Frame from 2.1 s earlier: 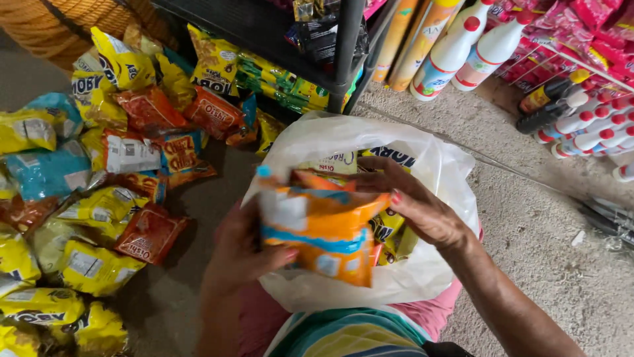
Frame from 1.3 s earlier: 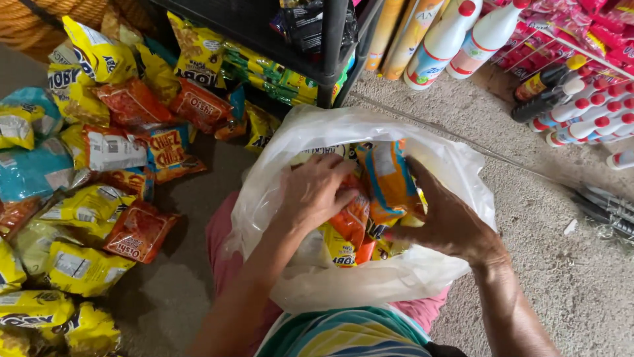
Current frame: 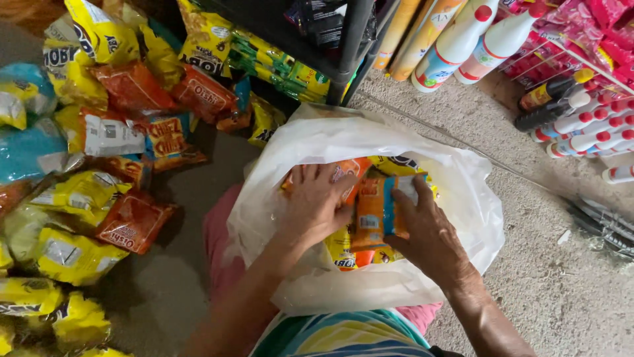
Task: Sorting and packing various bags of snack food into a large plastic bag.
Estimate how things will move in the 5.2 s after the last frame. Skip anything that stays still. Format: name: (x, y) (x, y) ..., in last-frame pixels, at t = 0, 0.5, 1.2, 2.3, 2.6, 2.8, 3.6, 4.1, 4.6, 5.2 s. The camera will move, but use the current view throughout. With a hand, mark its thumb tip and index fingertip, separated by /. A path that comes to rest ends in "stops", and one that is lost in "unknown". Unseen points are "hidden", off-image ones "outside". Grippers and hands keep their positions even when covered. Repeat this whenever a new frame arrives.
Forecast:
orange and blue Chiez Chips bag: (386, 210) (391, 204) (392, 196) (383, 183) (398, 189) (403, 195) stops
red Oishi prawn crackers bag: (332, 178) (329, 186) (328, 180) (335, 174) (341, 167) (333, 191) stops
red Oishi prawn crackers bag: (134, 222) (134, 222) (134, 222) (134, 222) (134, 222) (134, 222) (133, 226) (162, 213) (168, 220) (150, 218)
yellow Moby snack bag: (92, 194) (92, 194) (92, 194) (92, 194) (92, 194) (92, 194) (92, 194) (92, 194) (139, 213) (172, 228)
yellow Moby snack bag: (78, 257) (78, 257) (78, 257) (78, 257) (78, 257) (78, 257) (78, 257) (75, 262) (115, 270) (130, 268)
left hand: (348, 207)/(352, 168) (316, 214)/(327, 209) (343, 211)/(349, 170) (338, 201)/(341, 163) (334, 196)/(330, 169) (331, 213)/(324, 176) (126, 241)/(89, 244) (74, 236)/(45, 251) (117, 233)/(108, 239) (146, 252)/(139, 247)
right hand: (388, 239)/(397, 188) (412, 223)/(395, 185) (361, 216)/(375, 170) (356, 214)/(355, 166) (355, 218)/(343, 173) (334, 228)/(329, 211) (194, 249)/(183, 227) (174, 230)/(172, 210) (167, 222)/(179, 218) (175, 205)/(179, 204)

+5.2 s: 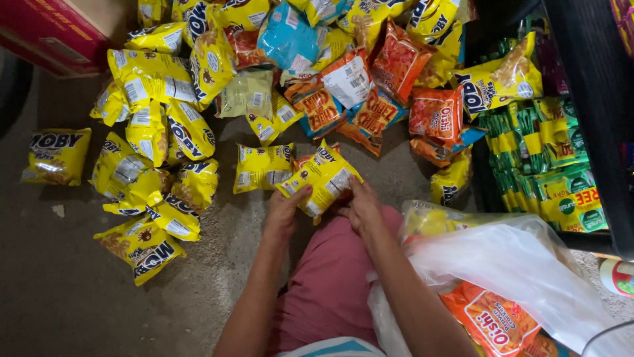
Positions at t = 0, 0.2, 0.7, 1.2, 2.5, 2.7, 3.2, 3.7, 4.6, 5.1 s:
large white plastic bag: (495, 283) (495, 283) (495, 283) (495, 283) (495, 283) (495, 283) (495, 283) (495, 283) outside outside
red Oishi prawn crackers bag: (490, 319) (490, 319) (490, 319) (490, 319) (490, 319) (490, 319) (490, 319) (490, 319) (490, 319) (524, 336)
red Oishi prawn crackers bag: (322, 164) (331, 163) (318, 171) (326, 164) outside outside outside outside outside outside
yellow Moby snack bag: (321, 180) (312, 188) (294, 214) (264, 165) outside outside outside outside outside outside
left hand: (308, 190)/(304, 179) (302, 195)/(298, 185) (275, 227)/(281, 217) (257, 200)/(266, 189) outside outside outside outside outside outside
right hand: (353, 177)/(350, 176) (360, 175)/(353, 178) (334, 191)/(331, 193) (347, 179)/(359, 171) outside outside outside outside outside outside

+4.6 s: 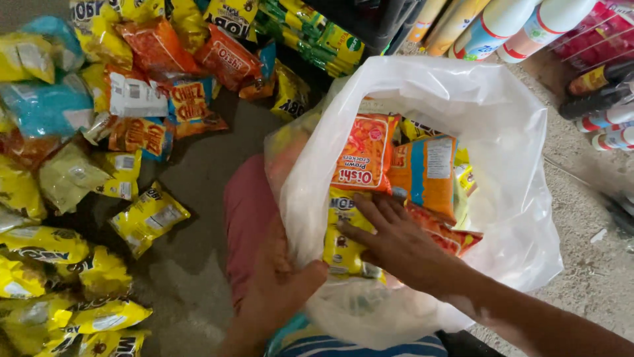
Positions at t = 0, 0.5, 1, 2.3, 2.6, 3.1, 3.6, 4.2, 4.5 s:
orange and blue Chiez Chips bag: (421, 177) (421, 177) (421, 177) (388, 179) (385, 174) (389, 175) (389, 168) (399, 174) (403, 178)
red Oishi prawn crackers bag: (364, 153) (359, 154) (301, 156) (351, 137) (345, 140) (345, 140) (357, 138) (349, 155) (349, 155)
yellow Moby snack bag: (352, 236) (344, 235) (358, 247) stops
yellow Moby snack bag: (424, 131) (424, 131) (424, 131) (424, 131) (424, 131) (424, 131) (424, 131) (447, 140) (459, 139)
left hand: (322, 269)/(307, 206) (320, 269)/(308, 215) (326, 273)/(314, 212) (382, 240)/(376, 144) (366, 234)/(371, 147) (360, 249)/(374, 154) (353, 244)/(379, 154) (382, 227)/(407, 141) (400, 214)/(409, 149)
right hand: (363, 257)/(339, 222) (333, 267)/(306, 243) (321, 196)/(313, 171) (393, 231)/(408, 173) (381, 226)/(400, 175) (410, 255)/(396, 183) (399, 247)/(390, 173) (445, 162)/(440, 133) (440, 162)/(439, 132)

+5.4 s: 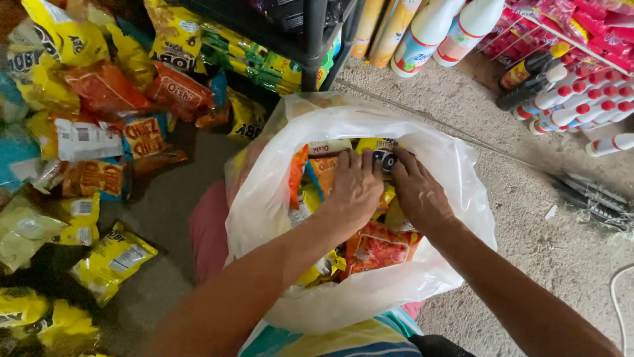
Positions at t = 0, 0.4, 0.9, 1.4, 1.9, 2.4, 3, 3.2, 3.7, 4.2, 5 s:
large white plastic bag: (359, 210) (359, 210) (359, 210) (359, 210) (359, 210) (359, 210) (370, 198) (369, 190) (373, 189) (364, 183) (364, 183)
orange and blue Chiez Chips bag: (329, 177) (329, 179) (327, 172) (335, 174) (332, 179) (323, 181) (327, 207) (327, 207) (327, 207) (327, 207) hidden
red Oishi prawn crackers bag: (296, 174) (296, 174) (296, 174) (294, 165) (292, 157) (301, 176) (306, 178) (310, 158) (307, 190) (293, 200) (293, 200)
yellow Moby snack bag: (382, 162) (387, 158) (404, 165) (396, 162) (383, 162) (346, 173) (346, 173) (346, 173) hidden hidden hidden
yellow Moby snack bag: (246, 116) (246, 116) (246, 116) (246, 116) (246, 116) (246, 116) (246, 116) (246, 116) (246, 116) (236, 128) (239, 119)
left hand: (373, 187)/(375, 162) (378, 194)/(376, 157) (369, 200)/(370, 164) (337, 196)/(319, 147) (330, 203)/(320, 155) (328, 251)/(319, 227) (313, 229)/(297, 196) (297, 197)/(282, 170) (309, 241)/(298, 205) (180, 167)/(178, 152) (220, 124)/(212, 121)
right hand: (398, 177)/(395, 162) (383, 184)/(383, 158) (358, 157)/(354, 141) (334, 179)/(336, 145) (329, 178)/(332, 142) (316, 199)/(305, 167) (307, 195)/(298, 173) (283, 164)/(262, 126) (239, 183)/(230, 178) (244, 142)/(246, 123) (240, 149)/(239, 141)

